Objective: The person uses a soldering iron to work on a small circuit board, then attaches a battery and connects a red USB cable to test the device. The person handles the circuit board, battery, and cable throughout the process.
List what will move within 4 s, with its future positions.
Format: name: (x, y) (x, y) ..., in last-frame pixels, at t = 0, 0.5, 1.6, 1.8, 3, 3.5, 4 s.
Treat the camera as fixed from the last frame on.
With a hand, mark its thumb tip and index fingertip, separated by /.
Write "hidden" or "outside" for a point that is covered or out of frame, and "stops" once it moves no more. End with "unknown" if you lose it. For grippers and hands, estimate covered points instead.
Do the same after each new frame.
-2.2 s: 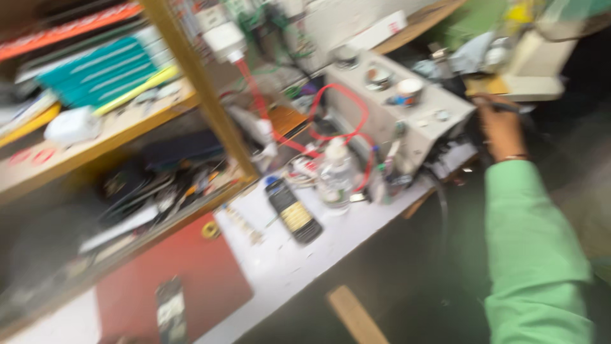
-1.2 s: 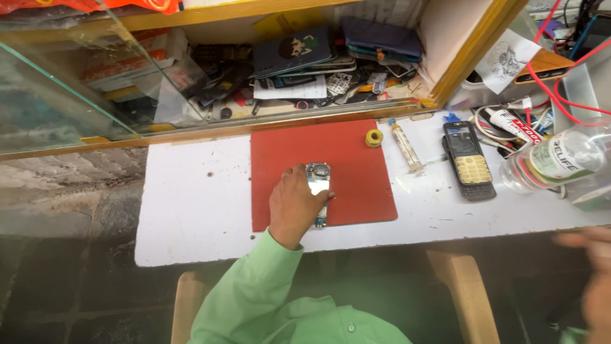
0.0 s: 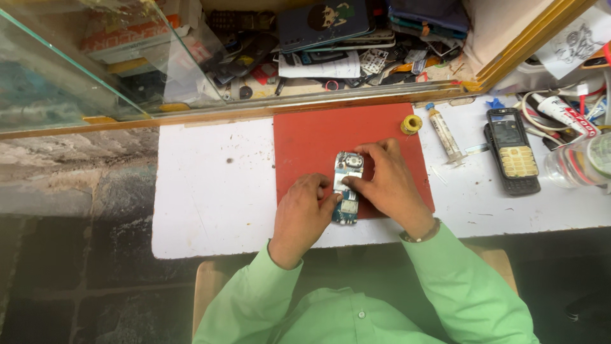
small phone circuit board: (347, 187) (359, 185) (352, 176) stops
phone housing with cream keypad: (513, 151) (513, 151) (540, 147) (516, 149) (481, 143) stops
left hand: (338, 197)/(325, 186) (353, 177)/(357, 171) (342, 170)/(345, 163) (342, 171)/(345, 164) (342, 171)/(345, 163) (343, 167)/(344, 157) (343, 164)/(344, 156)
right hand: (348, 181)/(359, 149) (375, 171)/(387, 142) (531, 165)/(549, 157) (506, 169)/(528, 157) (502, 178)/(516, 144) (506, 184)/(502, 132) (519, 174)/(535, 140)

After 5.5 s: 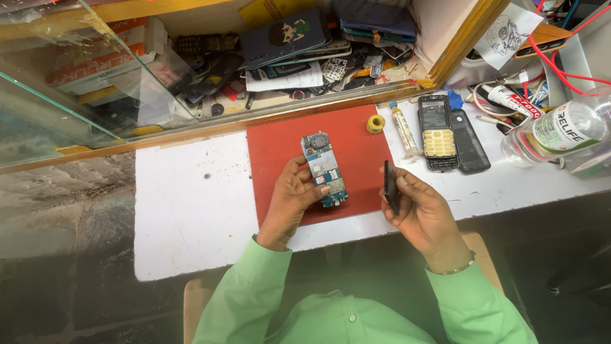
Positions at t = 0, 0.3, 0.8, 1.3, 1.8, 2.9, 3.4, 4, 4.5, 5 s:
black phone battery: (390, 186) (386, 189) (384, 190) (382, 186) (381, 191) (340, 170) (334, 167) (334, 181) stops
left hand: (328, 188)/(317, 155) (328, 188)/(317, 155) (327, 188)/(316, 155) (327, 187)/(316, 155) (326, 186)/(316, 155) (324, 182)/(317, 152) (316, 178)/(317, 156) (313, 172)/(316, 158) (323, 171)/(313, 156) (334, 178)/(321, 161)
right hand: (404, 181)/(386, 172) (397, 182)/(379, 173) (396, 183)/(381, 172) (394, 184)/(379, 167) (378, 200)/(386, 189) (353, 168)/(351, 172) (344, 162)/(345, 169) (349, 187)/(345, 171) (345, 196)/(340, 165) (331, 197)/(349, 162)

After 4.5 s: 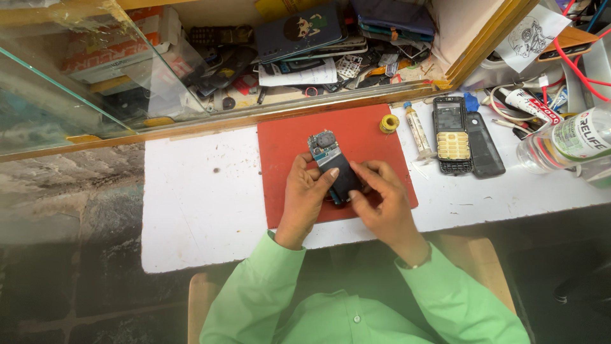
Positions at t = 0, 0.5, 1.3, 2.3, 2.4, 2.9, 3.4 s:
small phone circuit board: (330, 162) (338, 162) (341, 168) (346, 179) (349, 182) (360, 190) (363, 194)
black phone battery: (342, 178) (346, 177) (348, 183) (349, 194) (352, 198) (360, 204) (363, 206)
left hand: (334, 170)/(324, 154) (345, 177)/(332, 160) (349, 180)/(342, 165) (349, 187)/(349, 167) (352, 189)/(352, 170) (364, 199)/(366, 174) (369, 211)/(367, 177)
right hand: (355, 196)/(351, 164) (341, 196)/(362, 162) (346, 199)/(364, 163) (365, 221)/(363, 165) (366, 226)/(366, 169) (373, 232)/(376, 179) (376, 234)/(380, 181)

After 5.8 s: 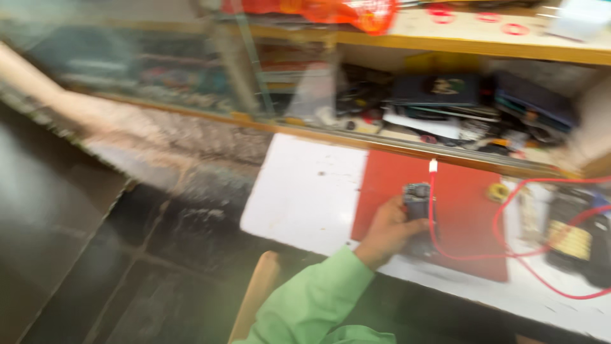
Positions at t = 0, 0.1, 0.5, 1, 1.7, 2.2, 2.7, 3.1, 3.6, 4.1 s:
small phone circuit board: (418, 212) (419, 212) (410, 216) (397, 211) (393, 211) (394, 214) (397, 211) (394, 197) (388, 179) (384, 179)
black phone battery: (419, 218) (419, 216) (412, 218) (398, 213) (394, 214) (394, 216) (398, 213) (393, 196) (386, 175) (383, 177)
red USB cable: hidden hidden (510, 270) (496, 267) (572, 219) (564, 212) (556, 205) (548, 220) (528, 201) (510, 207)
left hand: (429, 224)/(428, 198) (430, 223)/(429, 200) (420, 221)/(415, 199) (404, 215)/(398, 196) (399, 218)/(395, 198) (400, 219)/(397, 201) (404, 216)/(400, 198) (397, 193)/(394, 184) (384, 169)/(385, 168) (382, 169)/(383, 167)

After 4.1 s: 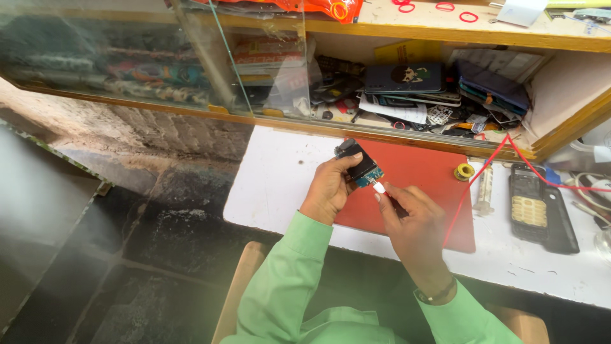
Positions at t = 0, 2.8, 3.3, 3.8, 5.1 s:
small phone circuit board: (360, 164) (113, 180) (195, 162) (390, 176) (387, 170)
black phone battery: (359, 162) hidden (196, 161) (392, 177) (385, 169)
red USB cable: (473, 182) hidden hidden hidden (490, 177)
left hand: (357, 155)/(358, 154) (121, 165)/(114, 162) (194, 154)/(183, 150) (392, 174)/(384, 159) (385, 163)/(384, 158)

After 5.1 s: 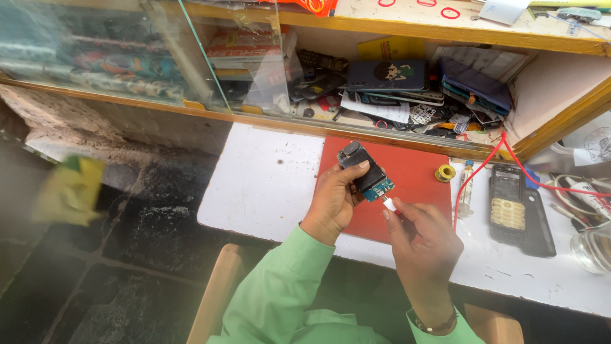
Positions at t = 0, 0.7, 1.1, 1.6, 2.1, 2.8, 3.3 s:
small phone circuit board: (366, 171) (364, 169) (367, 168) (367, 169) (370, 169) (385, 162) (391, 180)
black phone battery: (364, 169) (363, 168) (367, 167) (368, 169) (371, 171) (384, 165) (393, 193)
red USB cable: (468, 180) (467, 175) (469, 179) (470, 181) (473, 186) (476, 192) (480, 194)
left hand: (363, 164)/(363, 159) (363, 162)/(361, 156) (368, 163)/(363, 153) (373, 168)/(365, 153) (379, 171)/(368, 153) (392, 166)/(385, 148) (399, 197)/(392, 174)
right hand: (389, 212)/(397, 199) (399, 210)/(399, 208) (403, 209)/(397, 212) (407, 210)/(401, 213) (408, 211)/(402, 209) (437, 213)/(439, 200) (400, 217)/(415, 186)

